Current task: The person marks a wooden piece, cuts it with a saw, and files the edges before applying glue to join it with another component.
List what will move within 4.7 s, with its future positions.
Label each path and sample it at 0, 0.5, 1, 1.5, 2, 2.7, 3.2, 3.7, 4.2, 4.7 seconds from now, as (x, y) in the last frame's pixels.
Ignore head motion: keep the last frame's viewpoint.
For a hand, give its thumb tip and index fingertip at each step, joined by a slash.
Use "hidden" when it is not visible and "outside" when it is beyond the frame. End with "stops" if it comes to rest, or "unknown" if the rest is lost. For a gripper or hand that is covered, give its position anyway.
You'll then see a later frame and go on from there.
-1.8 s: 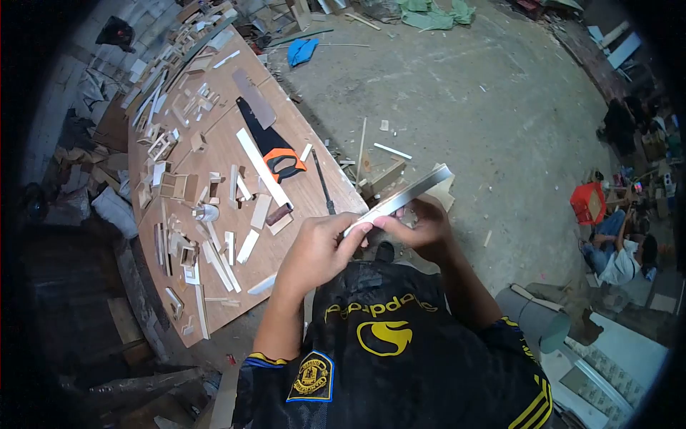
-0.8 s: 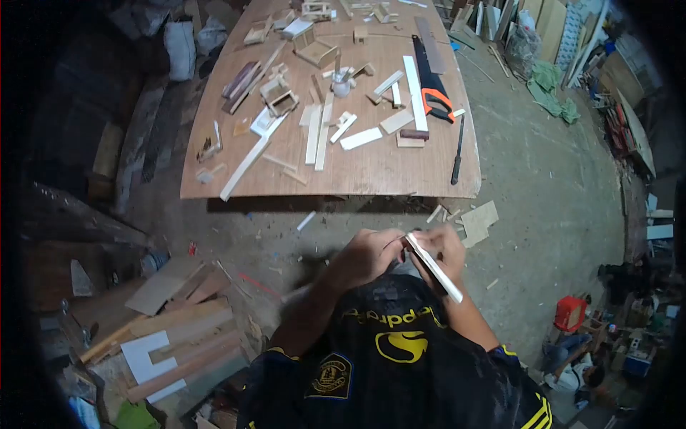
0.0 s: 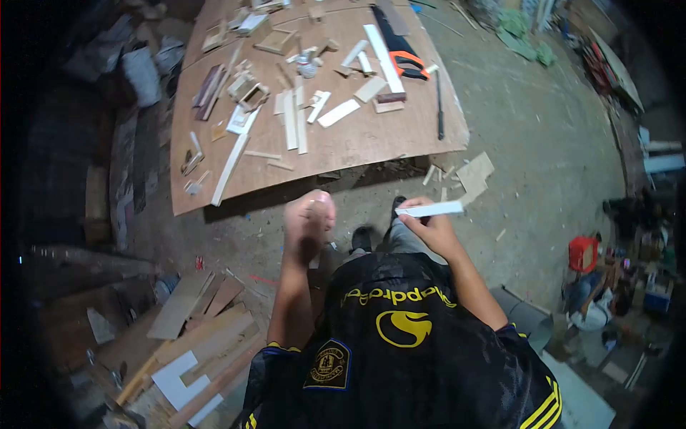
long white wooden strip: (331, 224) (352, 207) (419, 144) (326, 184) (240, 263) (279, 102) (344, 65) (382, 68) (451, 72) (507, 97)
short white wooden strip: (431, 209) (383, 191) (370, 192) (370, 192) (370, 192) hidden hidden hidden hidden hidden
wooden sanding block with maroon sandpaper: (390, 100) (390, 100) (390, 100) (390, 100) (390, 100) (397, 100) (402, 71) (433, 49) (498, 73) (544, 88)
left hand: (322, 198)/(330, 219) (341, 166)/(352, 191) (426, 135)/(425, 149) (315, 144)/(327, 162) (202, 252)/(221, 251) (274, 89)/(282, 100) (377, 56)/(375, 60) (405, 44)/(401, 53) (460, 56)/(452, 54) (519, 85)/(514, 97)
right hand: (402, 216)/(402, 208) (410, 210)/(414, 204) (457, 152)/(445, 143) (446, 134)/(435, 133) (395, 112)/(385, 97) (396, 106)/(404, 99) (390, 81)/(391, 68) (419, 61)/(437, 38) (500, 78)/(491, 70) (542, 93)/(542, 75)

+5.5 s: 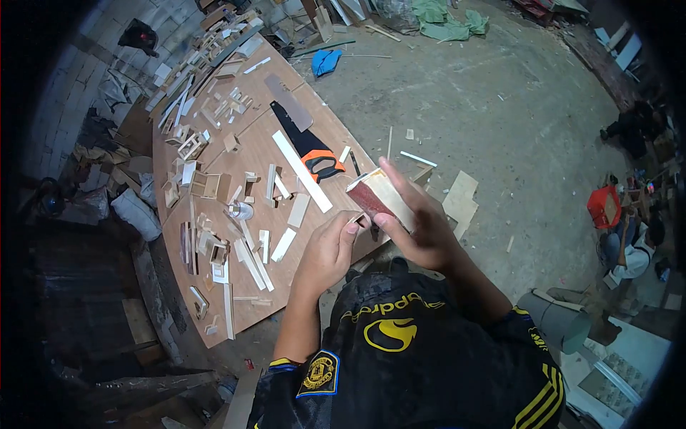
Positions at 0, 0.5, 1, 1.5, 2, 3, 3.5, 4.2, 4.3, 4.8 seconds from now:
long white wooden strip: (339, 247) (296, 234) (241, 236) (242, 247) (235, 250) (282, 277) (313, 276) (298, 282) (302, 273) (296, 272)
wooden sanding block with maroon sandpaper: (381, 199) (318, 206) (274, 209) (252, 231) (248, 240) (316, 252) (355, 251) (393, 239) (401, 222) (348, 225)
left hand: (358, 223)/(363, 219) (304, 223)/(303, 223) (237, 229)/(251, 237) (254, 247)/(253, 228) (240, 249)/(244, 240) (277, 232)/(283, 229) (301, 231)/(310, 233) (285, 234)/(304, 246) (303, 246)/(322, 253) (297, 242)/(311, 243)
right hand: (385, 218)/(386, 163) (309, 218)/(300, 170) (256, 226)/(265, 173) (243, 249)/(233, 207) (240, 256)/(222, 215) (327, 260)/(302, 244) (367, 257)/(347, 242) (393, 244)/(376, 230) (392, 233)/(382, 212) (346, 237)/(329, 216)

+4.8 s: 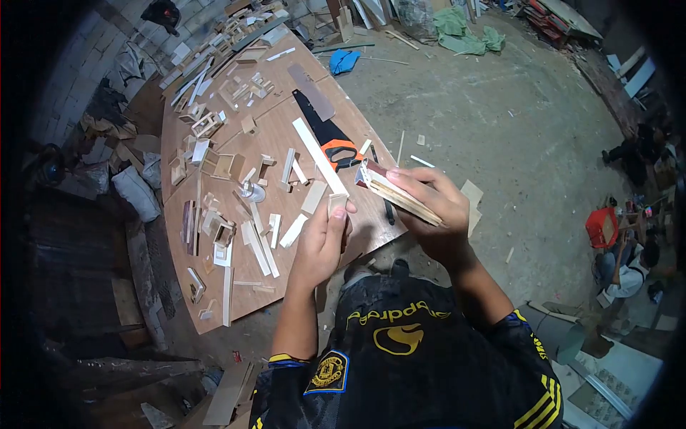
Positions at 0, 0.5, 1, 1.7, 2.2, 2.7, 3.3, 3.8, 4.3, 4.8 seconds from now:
long white wooden strip: (332, 241) (273, 252) (231, 258) (215, 250) (228, 245) (288, 259) (412, 321) (384, 321) (315, 312) (252, 293)
wooden sanding block with maroon sandpaper: (399, 193) (341, 213) (247, 225) (202, 235) (248, 240) (363, 287) (441, 408) (408, 410) (425, 336) (345, 266)
left hand: (339, 209)/(350, 213) (271, 209)/(283, 212) (256, 231)/(254, 222) (219, 241)/(226, 233) (227, 235)/(235, 232) (286, 251)/(295, 245) (422, 318)/(420, 315) (395, 310)/(397, 310) (329, 290)/(333, 310) (238, 255)/(252, 278)
right hand: (399, 202)/(391, 176) (353, 219)/(339, 200) (266, 230)/(238, 215) (218, 237)/(192, 221) (262, 247)/(242, 225) (357, 299)/(346, 279) (436, 396)/(434, 398) (412, 400)/(401, 401) (420, 337)/(427, 320) (347, 274)/(348, 256)

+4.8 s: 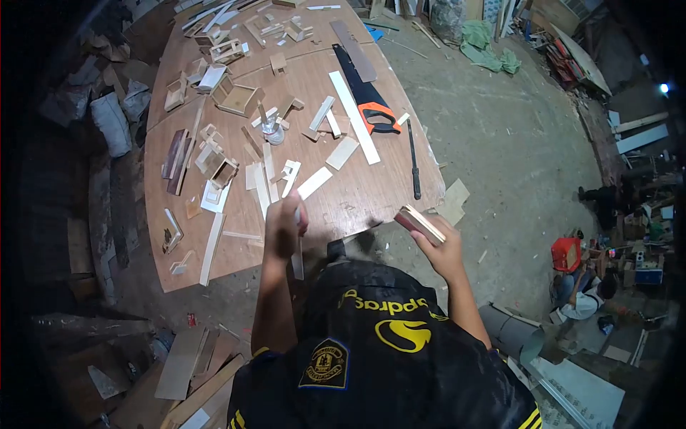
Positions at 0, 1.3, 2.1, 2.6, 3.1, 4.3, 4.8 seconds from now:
long white wooden strip: (297, 242) (386, 154) (405, 203) (389, 225) (395, 220) (269, 229) (308, 193)
wooden sanding block with maroon sandpaper: (419, 225) (394, 170) (394, 170) (394, 170) (394, 170) (383, 177) (383, 191)
left hand: (290, 191)/(299, 224) (292, 121)/(306, 117) (382, 220)/(370, 209) (408, 223)/(405, 201) (411, 218)/(409, 201) (278, 224)/(281, 220) (314, 195)/(322, 193)
right hand: (415, 234)/(418, 216) (445, 186)/(449, 173) (443, 204)/(442, 194) (432, 209)/(427, 198) (447, 204)/(441, 190) (382, 188)/(394, 172) (381, 196)/(385, 184)

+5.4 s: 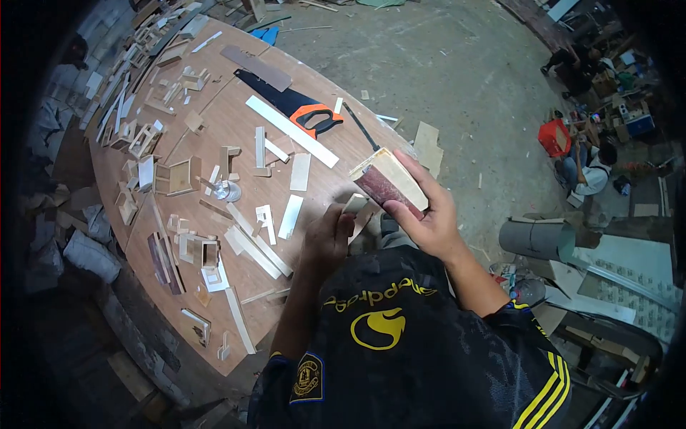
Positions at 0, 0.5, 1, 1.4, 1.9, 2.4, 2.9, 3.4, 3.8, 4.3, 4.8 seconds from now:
long white wooden strip: (338, 225) (375, 212) (425, 177) (445, 173) (432, 167) (418, 161) (401, 165) (422, 150) (424, 159) (409, 201) (340, 286)
wooden sanding block with maroon sandpaper: (389, 187) (436, 161) (477, 125) (492, 130) (496, 94) (465, 106) (493, 80) (470, 97) (478, 109) (428, 154) (402, 173)
left hand: (350, 215)/(352, 212) (380, 201)/(374, 201) (428, 162)/(427, 180) (444, 157)/(448, 171) (428, 134)/(430, 159) (409, 125)/(416, 138) (415, 135)/(406, 145) (431, 135)/(423, 138) (440, 142)/(433, 137) (430, 178)/(428, 165) (363, 243)/(358, 237)
right hand: (387, 205)/(398, 153) (431, 186)/(428, 137) (476, 145)/(474, 113) (490, 145)/(492, 131) (496, 111)/(505, 85) (470, 129)/(461, 97) (510, 85)/(492, 64) (486, 106)/(468, 87) (491, 120)/(482, 95) (443, 155)/(429, 143) (416, 185)/(402, 172)

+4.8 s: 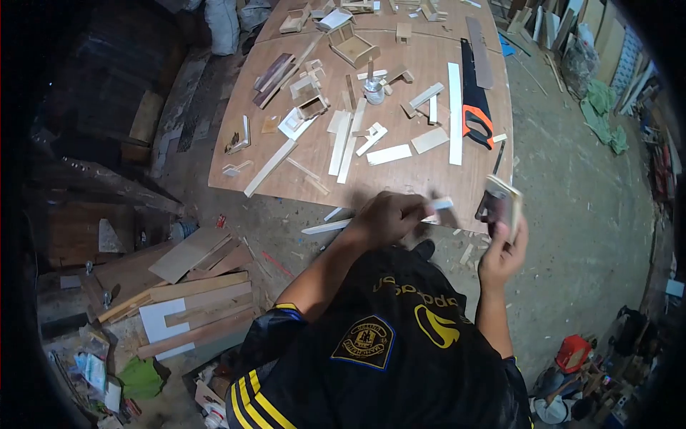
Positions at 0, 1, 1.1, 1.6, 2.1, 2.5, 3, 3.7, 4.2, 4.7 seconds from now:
long white wooden strip: (377, 217) (245, 192) (256, 189) (379, 180) (458, 220) (446, 215) (437, 202) (468, 187) (483, 183) (491, 180)
wooden sanding block with maroon sandpaper: (501, 208) (411, 164) stops
thin black saw: (498, 163) (498, 163) (498, 163) (498, 163) (498, 163) (498, 163) (497, 172) (529, 178) (528, 168) (528, 170)
left hand: (427, 212)/(428, 207) (249, 186)/(256, 190) (261, 183)/(269, 187) (395, 175)/(398, 180) (479, 197)/(462, 223) (475, 230)/(476, 215) (457, 208)/(461, 197) (488, 199)/(491, 191) (501, 191)/(504, 182) (507, 189)/(508, 182)
right hand: (500, 223)/(503, 206) (392, 186)/(393, 183) (387, 195)/(391, 188) (450, 233)/(446, 226) (505, 236)/(505, 222) (493, 221)/(487, 217) (481, 200)/(492, 201) (515, 196)/(517, 197) stops

